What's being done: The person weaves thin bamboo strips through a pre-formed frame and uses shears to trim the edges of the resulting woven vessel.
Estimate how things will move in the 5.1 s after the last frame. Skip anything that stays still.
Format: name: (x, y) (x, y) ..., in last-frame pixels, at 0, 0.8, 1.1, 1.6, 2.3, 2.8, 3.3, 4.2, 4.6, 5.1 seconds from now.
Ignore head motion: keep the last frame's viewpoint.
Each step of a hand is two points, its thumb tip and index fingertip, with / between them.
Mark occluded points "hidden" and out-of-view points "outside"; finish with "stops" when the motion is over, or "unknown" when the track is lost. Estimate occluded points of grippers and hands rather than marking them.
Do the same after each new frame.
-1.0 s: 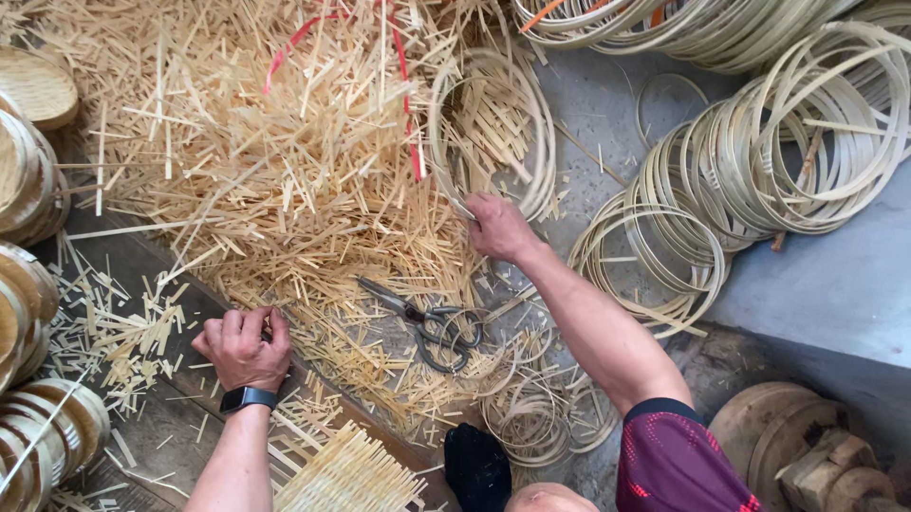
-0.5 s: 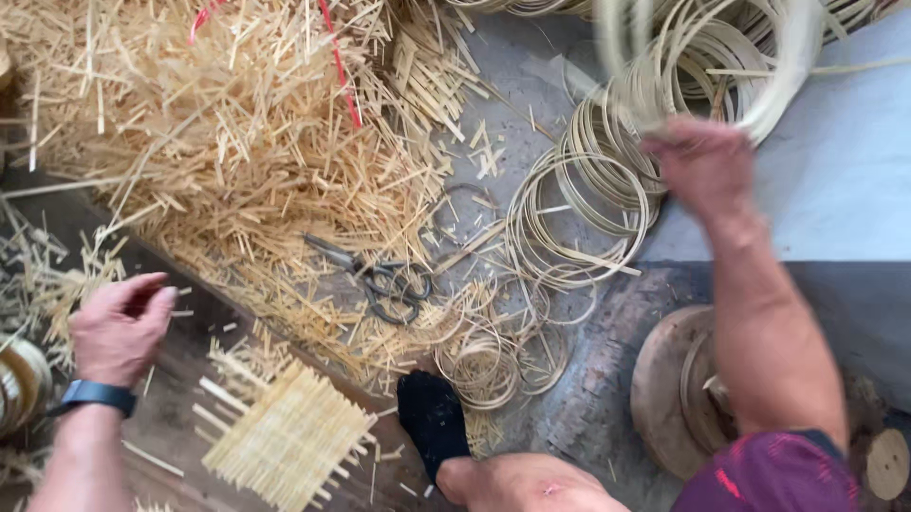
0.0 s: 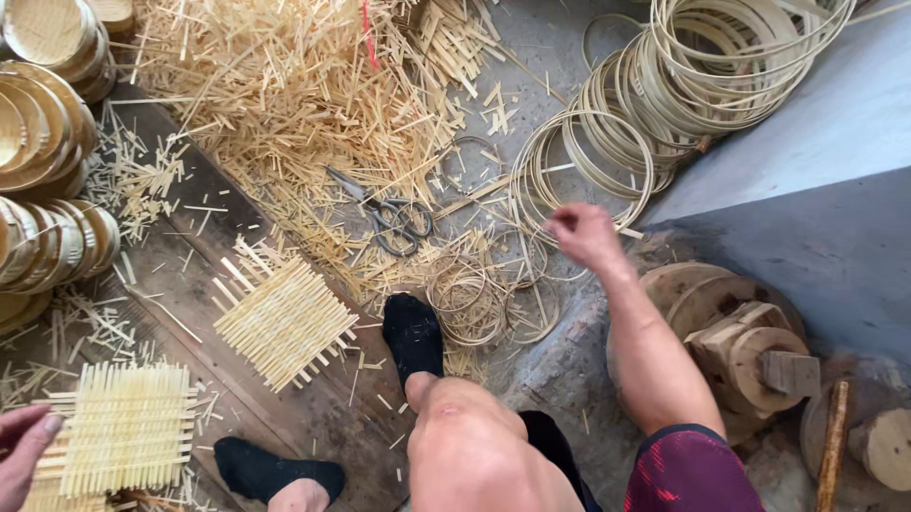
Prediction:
small wide pale bamboo ring: hidden (479, 202) (390, 242) (370, 260) (450, 276) (488, 280) (794, 222) hidden hidden hidden
small thin bamboo ring: (470, 166) (470, 166) (470, 166) (470, 166) (470, 166) (470, 166) (470, 166) (470, 166) (461, 143) (214, 381)
left hand: (62, 407)/(52, 406) (328, 299)/(318, 273) (373, 286)/(372, 261) (394, 311)/(387, 286) (440, 296)/(433, 265) (428, 261)/(442, 243) (392, 280)/(399, 262) (290, 332)/(296, 320) (277, 333)/(282, 323) (290, 308)/(258, 286)
right hand: (547, 225)/(553, 217) (521, 174)/(525, 175) (412, 206)/(419, 185) (394, 298)/(398, 292) (461, 286)/(472, 287) (551, 295)/(568, 283) (795, 264)/(776, 269) (494, 199)/(493, 196) (460, 171)/(456, 170) (310, 298)/(287, 281)

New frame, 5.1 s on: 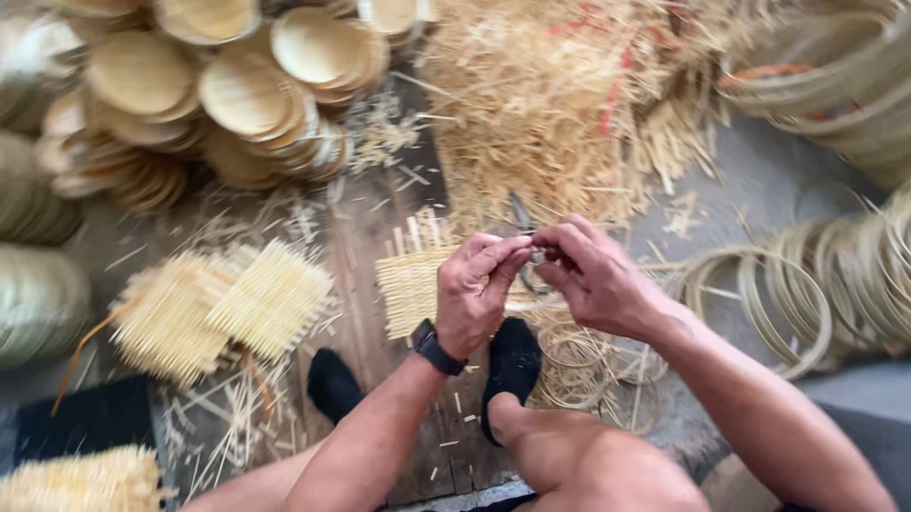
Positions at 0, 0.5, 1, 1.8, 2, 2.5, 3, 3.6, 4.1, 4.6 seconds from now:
small thin bamboo ring: (532, 260) (408, 419) (401, 319) (392, 314) (393, 321) (427, 300) (429, 305) (430, 305) (430, 305) (441, 307)
square woven bamboo mat: (420, 287) (420, 287) (420, 287) (420, 287) (420, 287) (420, 287) (420, 287) (420, 287) (420, 287) (454, 299)
left hand: (530, 262)/(528, 232) (387, 256)/(404, 322) (363, 254)/(397, 278) (382, 268)/(375, 289) (364, 262)/(374, 279) (411, 300)/(406, 296) (412, 302)/(405, 299) (415, 303)/(408, 300) (416, 299)/(410, 296) (450, 278)/(448, 276)
right hand: (545, 264)/(540, 242) (432, 321)/(426, 316) (421, 272)/(427, 266) (430, 258)/(452, 285) (445, 271)/(442, 282) (469, 286)/(474, 279) (470, 288)/(474, 285) (469, 294)/(475, 288) (472, 290)/(482, 283) (455, 342)/(458, 358)

